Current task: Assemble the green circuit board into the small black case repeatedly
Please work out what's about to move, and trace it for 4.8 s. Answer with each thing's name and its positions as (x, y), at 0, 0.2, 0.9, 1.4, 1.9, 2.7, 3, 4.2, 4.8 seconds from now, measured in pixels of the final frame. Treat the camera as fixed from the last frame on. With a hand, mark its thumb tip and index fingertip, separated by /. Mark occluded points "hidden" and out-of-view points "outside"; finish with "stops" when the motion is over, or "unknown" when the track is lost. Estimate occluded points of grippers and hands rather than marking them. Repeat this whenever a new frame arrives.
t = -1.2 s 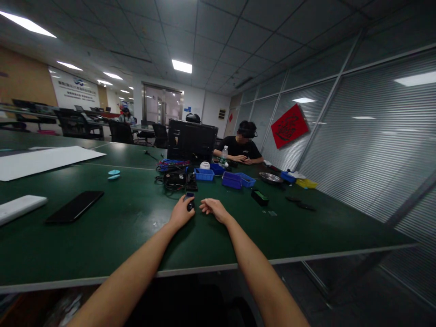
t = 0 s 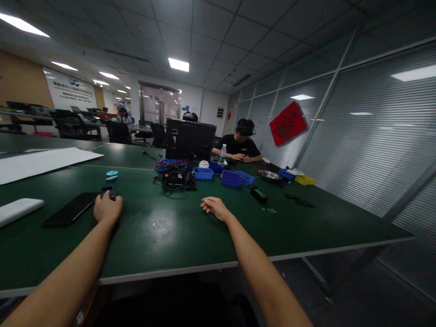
small black case: (108, 193) (128, 195) (188, 201) (203, 201) (225, 194) (224, 195) stops
right hand: (204, 201)/(203, 201) (204, 201)/(203, 201) (204, 201)/(202, 201) (202, 204)/(205, 194) (225, 198)/(231, 195) (223, 200)/(230, 196) (221, 200)/(228, 195) stops

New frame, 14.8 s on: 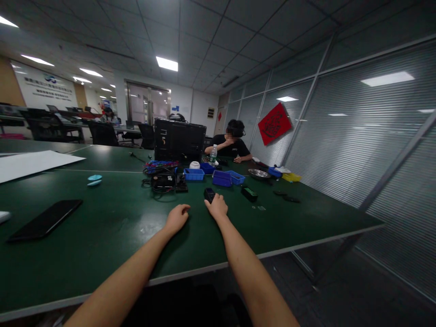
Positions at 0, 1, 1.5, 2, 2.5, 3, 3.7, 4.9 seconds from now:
right hand: (206, 201)/(215, 196) (208, 202)/(214, 193) (208, 203)/(214, 192) (208, 203)/(215, 193) (207, 202)/(216, 193) (206, 203)/(212, 192) (206, 202)/(211, 192) (220, 182)/(225, 172)

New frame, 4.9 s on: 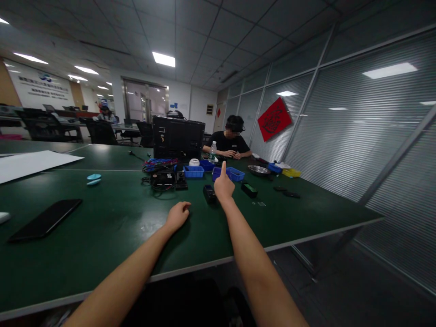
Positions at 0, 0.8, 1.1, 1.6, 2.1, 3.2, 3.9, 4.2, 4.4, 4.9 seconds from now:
small black case: (209, 193) (209, 190) (205, 182) (190, 208) stops
green circuit board: hidden hidden hidden (209, 192) (209, 192) (214, 195) (210, 195) (197, 187) (190, 197) (189, 203)
left hand: (186, 211)/(190, 205) (186, 211)/(191, 205) (184, 206)/(186, 198) (184, 200)/(182, 195) (189, 211)/(182, 193) (186, 216)/(183, 194) (184, 212)/(178, 192) stops
right hand: (220, 179)/(224, 168) (207, 196)/(215, 187) (204, 188)/(211, 181) (197, 199)/(195, 209) (205, 196)/(214, 189) (219, 191)/(222, 192) (212, 198)/(215, 192) (204, 192)/(202, 186) (197, 200)/(195, 193) (199, 201)/(199, 191)

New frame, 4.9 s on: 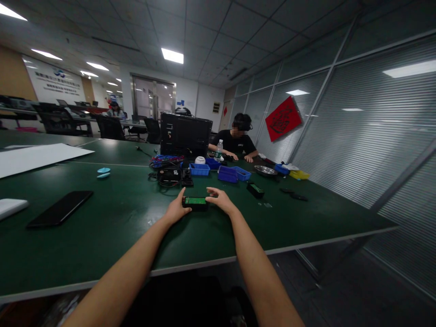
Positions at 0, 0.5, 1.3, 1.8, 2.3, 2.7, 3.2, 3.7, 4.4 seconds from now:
small black case: (196, 205) (196, 203) (220, 193) (219, 194) (219, 194) (217, 193) (213, 194) (209, 194) (196, 201)
green circuit board: (196, 201) (196, 199) (221, 191) (220, 191) (220, 191) (218, 192) (213, 191) hidden hidden
right hand: (206, 199)/(206, 189) (201, 208)/(200, 197) (219, 197)/(227, 191) (218, 195)/(226, 191) (219, 196)/(226, 192) (216, 194)/(224, 193) (214, 196)/(217, 191) (210, 198)/(214, 192) (209, 192)/(205, 198)

